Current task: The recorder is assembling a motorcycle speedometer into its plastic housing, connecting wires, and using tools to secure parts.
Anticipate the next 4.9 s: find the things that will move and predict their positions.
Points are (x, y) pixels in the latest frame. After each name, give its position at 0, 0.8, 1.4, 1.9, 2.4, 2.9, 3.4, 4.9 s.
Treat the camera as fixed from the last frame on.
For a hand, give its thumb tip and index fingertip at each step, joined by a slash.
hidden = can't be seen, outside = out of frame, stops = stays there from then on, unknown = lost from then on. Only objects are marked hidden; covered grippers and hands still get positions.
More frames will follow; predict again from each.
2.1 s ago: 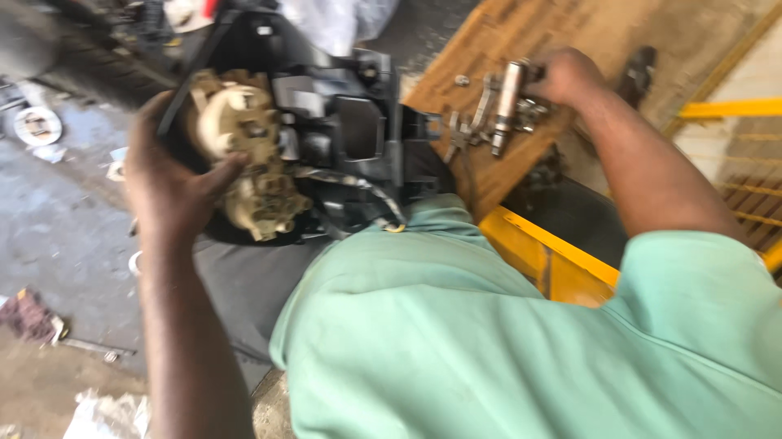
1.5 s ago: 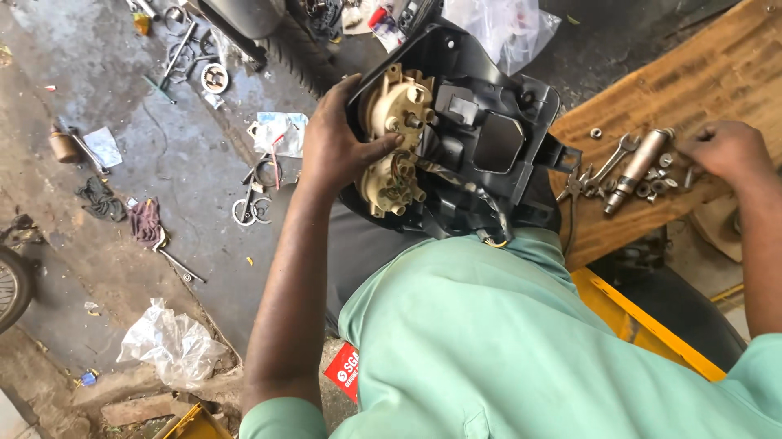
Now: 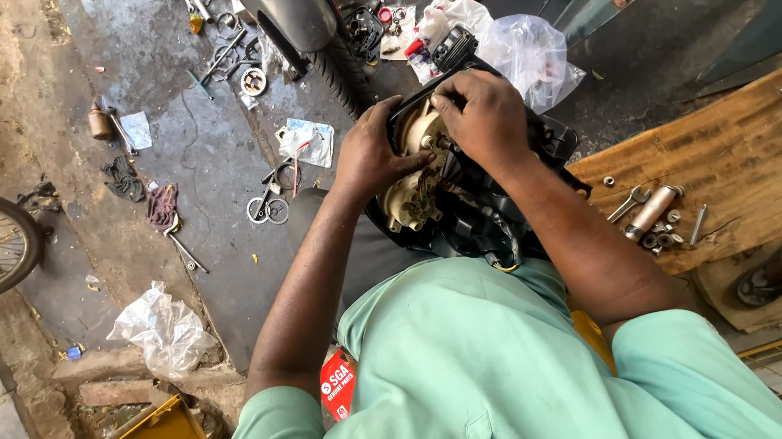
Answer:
black plastic housing with cream speedometer unit: (462, 183) (461, 179) (459, 178) (460, 183) (461, 182) (457, 181) (457, 162) (462, 172)
slim metal screwdriver bit: (698, 224) (698, 224) (698, 224) (698, 224) (698, 224) (698, 224) (698, 224) (449, 92)
left hand: (428, 159)/(396, 97) (430, 157)/(397, 94) (433, 159)/(399, 95) (433, 157)/(398, 94) (436, 160)/(404, 95) (429, 163)/(397, 101) (414, 166)/(387, 112) (434, 151)/(402, 96)
right hand: (435, 98)/(445, 97) (434, 97)/(456, 90) (436, 93)/(455, 91) (439, 99)/(455, 96) (442, 97)/(458, 96) (464, 85)/(467, 78) (681, 145)/(695, 149) (462, 91)/(462, 81)

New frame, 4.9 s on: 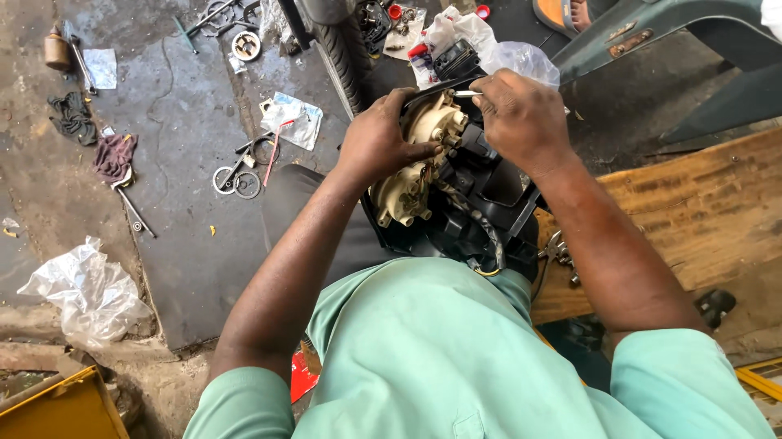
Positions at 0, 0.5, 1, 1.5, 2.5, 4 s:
slim metal screwdriver bit: (469, 94) (466, 94) (463, 98) (512, 114) (596, 140) hidden
left hand: (434, 151)/(414, 90) (438, 151)/(414, 90) (439, 151)/(416, 95) (443, 150)/(421, 95) (424, 161)/(410, 105) (397, 224)/(356, 159)
right hand: (475, 98)/(477, 88) (472, 96)/(473, 92) (472, 101)/(480, 101) (477, 102)/(480, 106) (595, 152)/(595, 144) (627, 276)/(634, 266)

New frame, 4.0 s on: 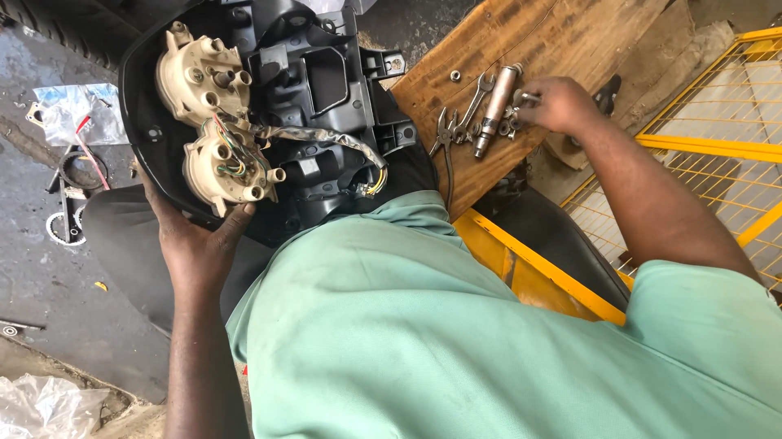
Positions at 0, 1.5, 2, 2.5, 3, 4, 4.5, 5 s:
black plastic housing with cream speedometer unit: (269, 116) (260, 130) (259, 123) (245, 130) (214, 147) (200, 153) stops
slim metal screwdriver bit: hidden outside (183, 165) (171, 191) (167, 211) (175, 207) (182, 207) (177, 221)
left hand: (252, 207)/(138, 161) (211, 198)/(108, 132) (197, 188)/(118, 149) (208, 184)/(121, 157) (200, 195)/(118, 171) (195, 206)/(123, 183) (193, 204)/(116, 181) (193, 210)/(112, 187)
right hand: (521, 116)/(525, 102) (462, 24)/(461, 17) (185, 167)/(175, 158) (175, 204)/(164, 191) (172, 220)/(157, 215) (178, 221)/(171, 212) (178, 221)/(182, 207) (174, 226)/(165, 221)

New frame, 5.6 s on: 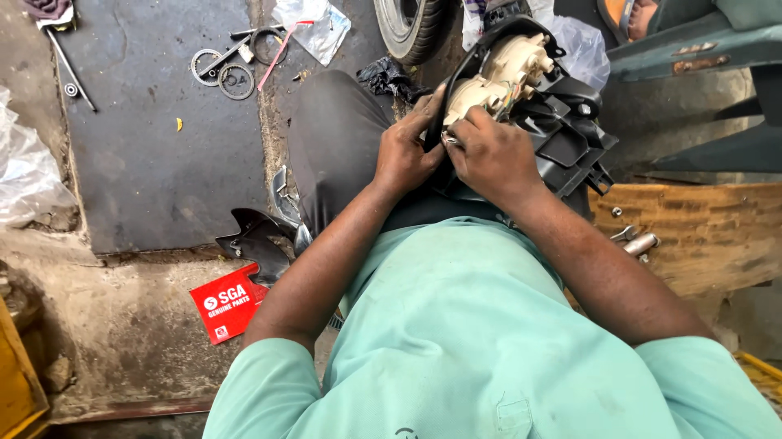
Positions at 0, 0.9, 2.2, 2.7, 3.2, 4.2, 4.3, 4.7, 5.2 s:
black plastic housing with cream speedometer unit: (523, 112) (528, 116) (552, 138) (544, 136) (587, 144) stops
cylindrical metal impact driver: (639, 245) (639, 245) (681, 209) (555, 139) (551, 125) (469, 62) (467, 60) (481, 54) (509, 52)
slim metal screwdriver bit: (452, 140) hidden hidden hidden hidden (542, 104) (548, 101) (528, 109) (529, 116)
left hand: (447, 138)/(443, 90) (445, 144)/(435, 92) (438, 150)/(446, 89) (448, 151)/(445, 91) (555, 173)/(530, 118) (517, 99)/(499, 55) (516, 98)/(496, 52) (528, 94)/(504, 47) (537, 109)/(532, 63)
right hand: (445, 143)/(456, 136) (496, 144)/(495, 133) (701, 184)/(669, 177) (567, 115)/(541, 94) (592, 96)/(557, 79) (569, 101)/(549, 100) (571, 101)/(554, 98) (545, 116)/(530, 109) (518, 133)/(515, 109)

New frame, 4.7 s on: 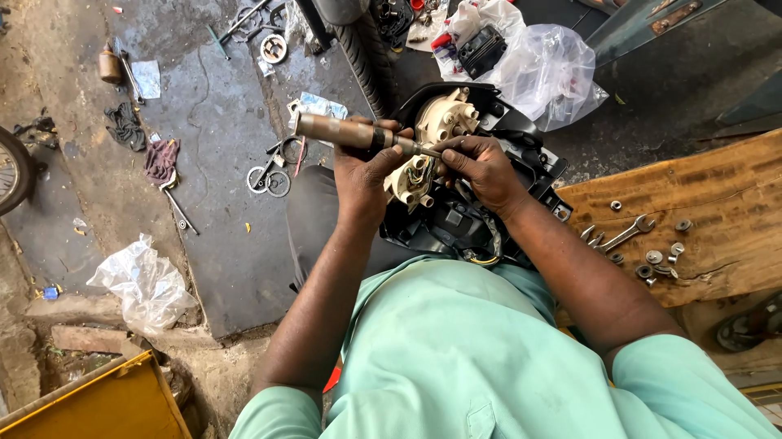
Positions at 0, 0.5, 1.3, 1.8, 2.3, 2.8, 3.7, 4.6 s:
black plastic housing with cream speedometer unit: (469, 177) (469, 177) (456, 167) (436, 160) (411, 172) stops
cylindrical metal impact driver: (352, 134) (374, 124) (465, 142) (394, 200) (319, 207) (309, 211) (305, 205) (156, 277)
slim metal screwdriver bit: (429, 152) (426, 160) (414, 183) (386, 190) (360, 196) (336, 202) (336, 198) (280, 226)
left hand: (398, 150)/(367, 122) (418, 157)/(396, 124) (403, 204)/(377, 155) (385, 188)/(362, 147) (368, 193)/(344, 155) (368, 191)/(345, 155) stops
right hand: (444, 154)/(433, 151) (430, 174)/(425, 154) (419, 180)/(423, 164) (375, 193)/(376, 183) (345, 199)/(343, 194) (343, 199)/(342, 194) (344, 194)/(339, 179) (294, 196)/(287, 135)

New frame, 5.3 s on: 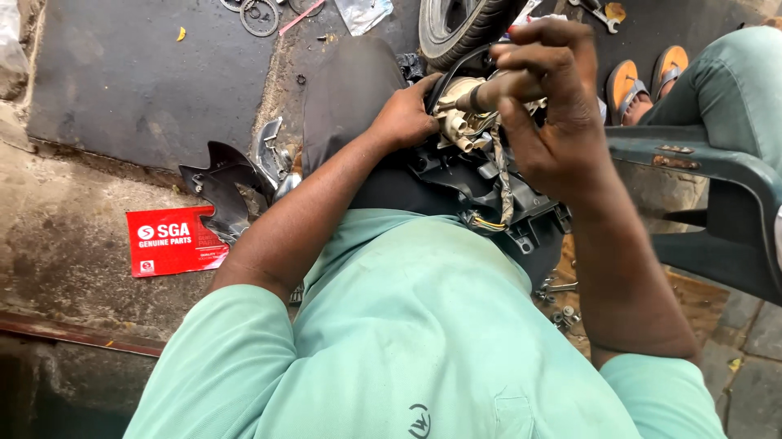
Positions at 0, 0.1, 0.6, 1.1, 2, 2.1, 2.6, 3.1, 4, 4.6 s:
black plastic housing with cream speedometer unit: (495, 140) (496, 141) (497, 143) (497, 143) (496, 140) (496, 142) (493, 139) (494, 138) (525, 146) (517, 154)
cylindrical metal impact driver: (507, 90) (505, 95) (501, 101) (516, 100) (475, 136) (466, 138) (463, 115) (538, 101) (618, 162) (618, 170)
slim metal screwdriver bit: (447, 106) (449, 108) (453, 109) (456, 109) hidden hidden hidden hidden (538, 183) (542, 194)
left hand: (439, 123)/(439, 72) (439, 124)/(439, 73) (439, 131)/(438, 72) (436, 127)/(437, 70) (436, 125)/(440, 71) (437, 126)/(440, 72) (428, 125)/(444, 75) (430, 131)/(443, 72) (516, 98)/(492, 58) (541, 101)/(525, 66)
right hand: (483, 89)/(509, 46) (476, 97)/(507, 48) (478, 110)/(509, 66) (467, 113)/(540, 27) (473, 155)/(485, 120) (463, 157)/(477, 111) (451, 148)/(466, 85) (511, 112)/(531, 100) (650, 162)/(624, 144) (653, 167)/(628, 147)

